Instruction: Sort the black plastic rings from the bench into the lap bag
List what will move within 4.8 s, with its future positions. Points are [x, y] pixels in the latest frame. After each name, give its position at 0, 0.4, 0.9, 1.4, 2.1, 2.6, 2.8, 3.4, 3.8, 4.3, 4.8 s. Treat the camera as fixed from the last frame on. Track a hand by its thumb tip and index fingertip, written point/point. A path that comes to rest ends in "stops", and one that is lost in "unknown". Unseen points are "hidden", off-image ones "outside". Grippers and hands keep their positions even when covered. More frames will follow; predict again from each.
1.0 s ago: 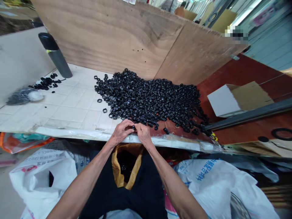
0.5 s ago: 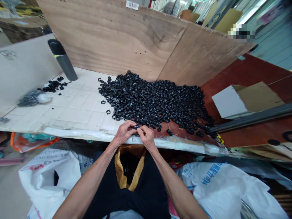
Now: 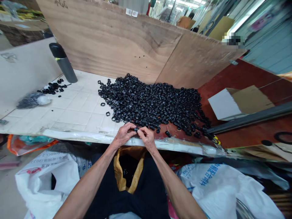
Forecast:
black plastic ring: [136, 130] [136, 142] [135, 155] [139, 160] hidden hidden hidden hidden hidden hidden hidden
left hand: [136, 132]/[137, 128] [135, 145]/[137, 142] [137, 159]/[138, 155] [135, 164]/[141, 162] [137, 171]/[143, 167] [138, 170]/[140, 168] [127, 135]/[127, 132] [131, 130]/[133, 126] [136, 132]/[137, 129] [132, 130]/[134, 129] [138, 133]/[141, 131]
right hand: [138, 131]/[137, 131] [137, 143]/[136, 141] [136, 156]/[135, 153] [138, 157]/[138, 163] [140, 166]/[140, 166] [145, 148]/[145, 147] [138, 135]/[137, 130] [148, 133]/[148, 129] [147, 130]/[147, 125] stops

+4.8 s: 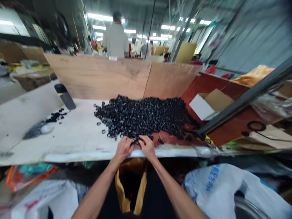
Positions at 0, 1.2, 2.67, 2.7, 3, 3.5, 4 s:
black plastic ring: [136, 141] [131, 144] [133, 145] [133, 145] [133, 143] [132, 144] [134, 164]
left hand: [132, 147]/[135, 145] [131, 146]/[131, 142] [132, 146]/[134, 143] [132, 146]/[134, 143] [131, 144]/[132, 141] [130, 144]/[132, 141] [132, 168]/[136, 163]
right hand: [140, 143]/[138, 139] [134, 144]/[134, 141] [135, 142]/[135, 148] [136, 142]/[136, 149] [136, 144]/[134, 149] [134, 145]/[134, 147] [136, 163]/[135, 171]

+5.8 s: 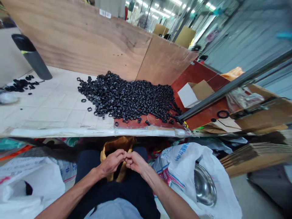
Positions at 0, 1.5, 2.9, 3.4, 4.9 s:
left hand: [123, 158]/[127, 157] [118, 125]/[119, 122] stops
right hand: [123, 156]/[126, 155] [125, 129]/[125, 128] [120, 123]/[120, 120] [120, 120]/[119, 121] [118, 122]/[118, 126]

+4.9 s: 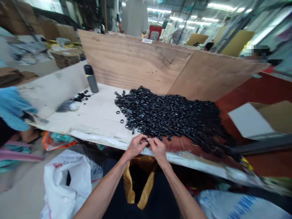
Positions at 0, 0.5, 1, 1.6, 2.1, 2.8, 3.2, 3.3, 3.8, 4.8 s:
black plastic ring: [147, 140] [147, 140] [148, 140] [148, 139] [149, 138] [148, 149] hidden hidden hidden hidden
left hand: [148, 143]/[149, 139] [147, 143]/[149, 139] [148, 142]/[149, 138] [148, 142]/[149, 139] [148, 141]/[148, 138] [148, 151]/[150, 148] [150, 157]/[150, 157] [154, 149]/[153, 149] [155, 142]/[156, 144] [159, 145]/[160, 141]
right hand: [149, 139]/[148, 143] [149, 140]/[149, 141] [150, 141]/[149, 139] [150, 137]/[149, 139] [152, 138]/[150, 147] [150, 150]/[151, 148] [162, 153]/[161, 156] [164, 148]/[165, 145] [162, 143]/[160, 138] [162, 144]/[160, 140]

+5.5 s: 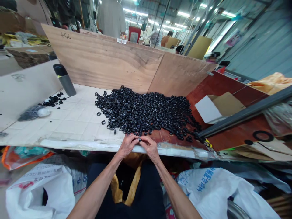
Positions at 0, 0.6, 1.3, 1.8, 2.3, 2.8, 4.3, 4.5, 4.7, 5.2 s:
black plastic ring: [140, 140] [138, 138] [137, 138] [136, 134] [137, 136] [137, 136] [137, 135] [136, 137] [136, 144] hidden
left hand: [138, 140]/[140, 139] [136, 138]/[137, 138] [136, 139]/[136, 138] [136, 137]/[136, 135] [137, 138]/[138, 136] [136, 138]/[138, 136] [135, 137]/[136, 135] [136, 139]/[137, 137] [134, 146]/[138, 144] [134, 136]/[136, 134]

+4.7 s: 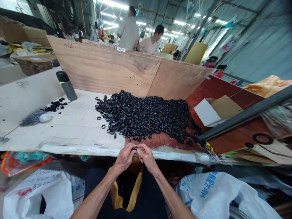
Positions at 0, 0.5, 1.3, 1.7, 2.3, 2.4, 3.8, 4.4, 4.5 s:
black plastic ring: hidden [137, 139] [136, 138] [135, 137] [135, 137] [135, 138] [135, 138] [134, 155] hidden
left hand: [134, 150]/[138, 147] [134, 140]/[136, 138] [136, 141]/[133, 138] [135, 141]/[135, 136] [136, 141]/[135, 137] [136, 141]/[136, 137] [135, 140]/[135, 137] [135, 155]/[136, 153] [136, 148]/[134, 145]
right hand: [138, 148]/[137, 148] [139, 141]/[138, 139] [138, 139]/[139, 137] [137, 138]/[137, 135] [137, 139]/[137, 135] [137, 139]/[137, 134] [137, 139]/[136, 139] [137, 149]/[138, 151] [141, 144]/[142, 142]

